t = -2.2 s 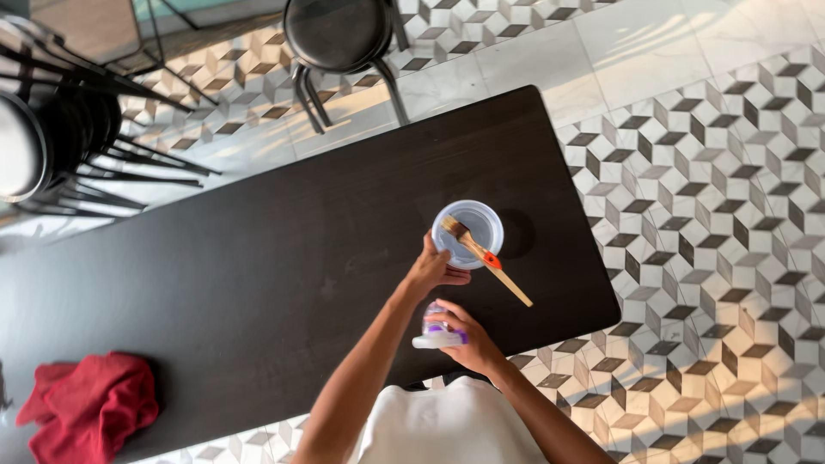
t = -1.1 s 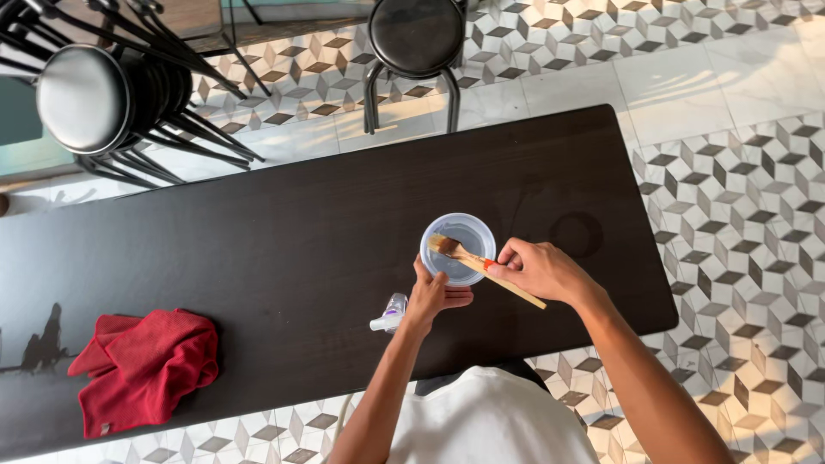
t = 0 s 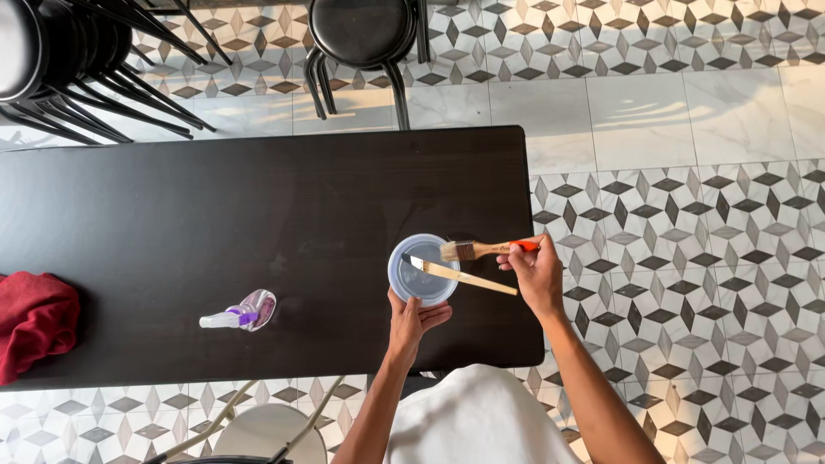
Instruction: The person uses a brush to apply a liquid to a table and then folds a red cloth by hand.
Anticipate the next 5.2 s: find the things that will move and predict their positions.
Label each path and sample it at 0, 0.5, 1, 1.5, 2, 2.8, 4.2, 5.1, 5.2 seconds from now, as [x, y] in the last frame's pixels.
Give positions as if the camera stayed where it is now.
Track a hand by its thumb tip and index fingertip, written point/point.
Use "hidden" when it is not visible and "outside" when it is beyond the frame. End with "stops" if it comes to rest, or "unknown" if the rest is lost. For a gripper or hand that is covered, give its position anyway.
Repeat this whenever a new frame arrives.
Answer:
round translucent plastic tub: [423, 269] [403, 275] [357, 295] stops
wide brush with orange-tipped handle: [490, 249] [490, 201] [431, 151] [433, 240] [512, 238] [530, 148] [478, 253] [500, 198] [507, 194]
long wooden brush with dark bristles: [459, 276] [438, 285] [386, 302] [384, 299] stops
left hand: [414, 292]/[404, 279] [391, 301]/[382, 281] [346, 319]/[339, 302] [346, 315]/[340, 298] [351, 309]/[340, 301] [414, 351]/[391, 339] [415, 337]/[396, 333] [350, 319]/[329, 311] [348, 317]/[330, 310]
right hand: [512, 248]/[518, 250] [515, 204]/[506, 199] [434, 162]/[429, 150] [432, 247]/[434, 236] [521, 238]/[523, 236] [534, 154]/[536, 144] [479, 266]/[484, 258] [499, 211]/[504, 205] [502, 206]/[509, 194]

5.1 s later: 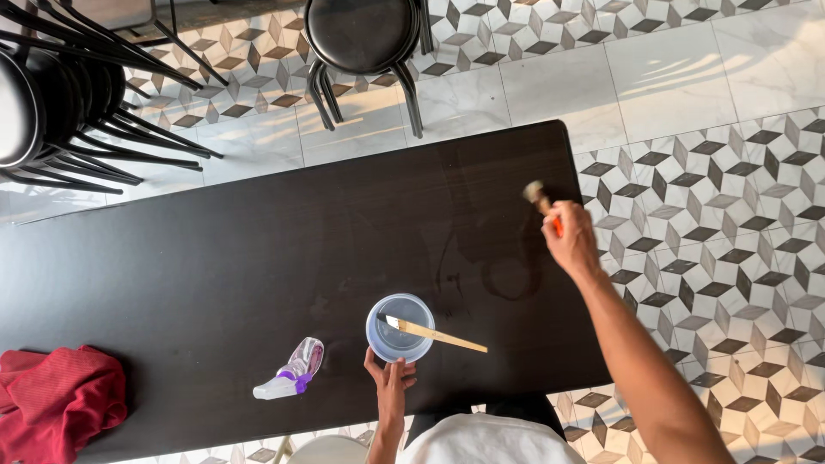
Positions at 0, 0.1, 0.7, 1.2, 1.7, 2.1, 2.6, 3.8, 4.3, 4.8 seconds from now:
wide brush with orange-tipped handle: [547, 208] [554, 202] [558, 234] [582, 240] [522, 209] [487, 241] [491, 198] [468, 205] [414, 358] [440, 332]
right hand: [546, 222]/[553, 215] [549, 215]/[556, 202] [549, 248]/[562, 240] [580, 251]/[592, 246] [524, 221]/[534, 211] [495, 252]/[498, 241] [489, 213]/[500, 201] [472, 216]/[480, 204] [418, 362]/[423, 351] [449, 331]/[450, 328]

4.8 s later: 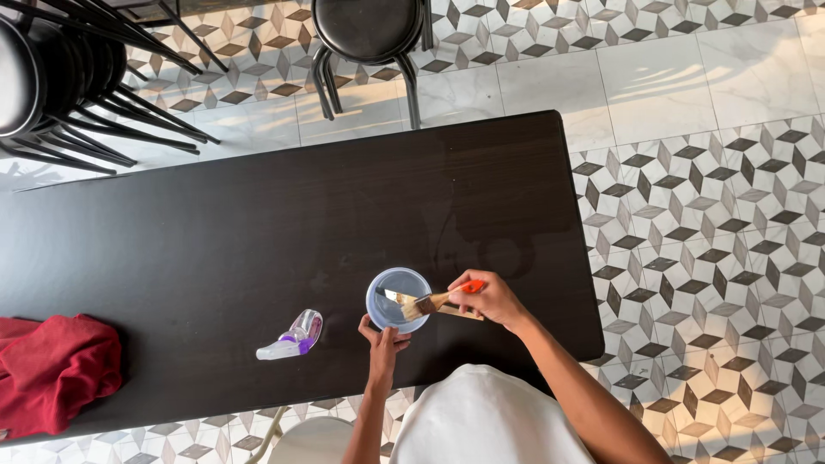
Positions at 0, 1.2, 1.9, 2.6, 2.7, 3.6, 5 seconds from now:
wide brush with orange-tipped handle: [442, 298] [544, 197] [558, 127] [557, 123] [553, 130] [576, 211] [465, 167]
right hand: [451, 296]/[452, 295] [552, 205]/[556, 199] [556, 139]/[568, 130] [555, 143]/[557, 129] [550, 156]/[552, 141] [573, 229]/[584, 219] [471, 182]/[478, 175]

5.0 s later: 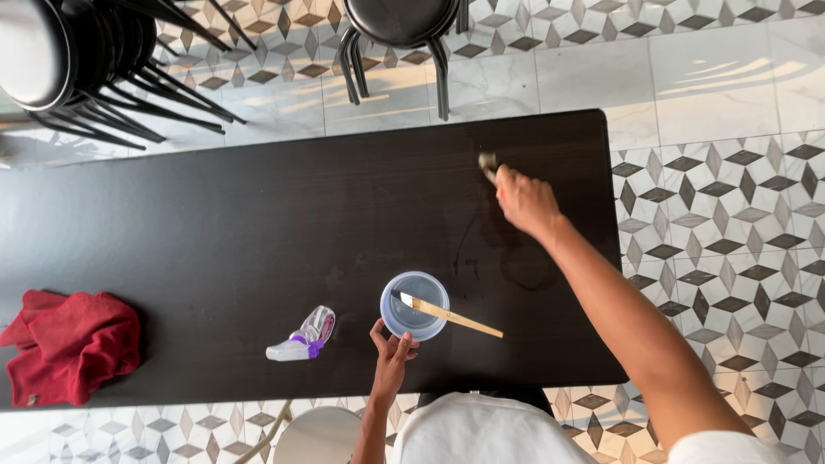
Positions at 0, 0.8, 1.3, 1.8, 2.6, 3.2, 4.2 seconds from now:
wide brush with orange-tipped handle: [494, 174] [490, 224] [601, 224] [564, 234] [595, 134] [529, 141] [551, 178]
right hand: [500, 190]/[507, 183] [500, 241]/[504, 235] [588, 246]/[606, 237] [566, 252]/[578, 246] [586, 155]/[597, 139] [522, 165]/[528, 150] [555, 206]/[562, 180]

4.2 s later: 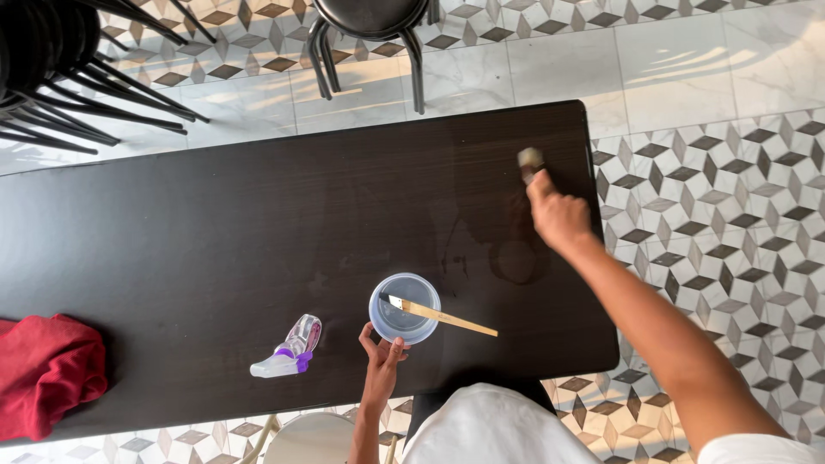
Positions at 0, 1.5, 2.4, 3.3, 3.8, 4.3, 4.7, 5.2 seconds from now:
wide brush with orange-tipped handle: [532, 171] [422, 331] [410, 312] stops
long wooden brush with dark bristles: [438, 316] [438, 316] [433, 310] [488, 285] [562, 166] [563, 164] [574, 155] [500, 144]
right hand: [538, 201]/[544, 173] [423, 359]/[424, 333] [458, 326]/[463, 324] [546, 284]/[540, 288] [579, 192]/[587, 197] [577, 193]/[587, 196] [579, 186]/[585, 176] [511, 165]/[520, 150]

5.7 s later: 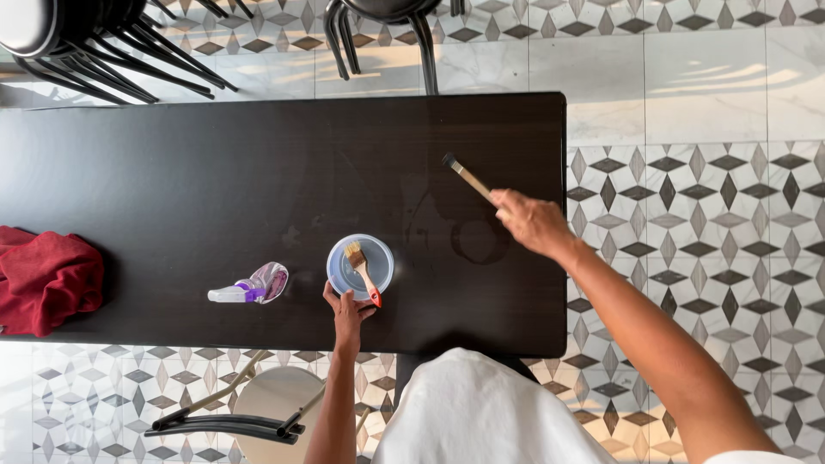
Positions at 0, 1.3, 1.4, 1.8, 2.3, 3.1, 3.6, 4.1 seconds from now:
long wooden brush with dark bristles: [476, 183] [518, 230] [539, 227] [449, 243] [515, 252] [490, 168] [500, 143] [515, 153]
right hand: [500, 215]/[499, 202] [523, 262]/[532, 260] [534, 258]/[545, 257] [452, 277]/[460, 275] [501, 274]/[511, 271] [487, 196]/[499, 190] [492, 177]/[503, 168] [503, 191]/[512, 178]

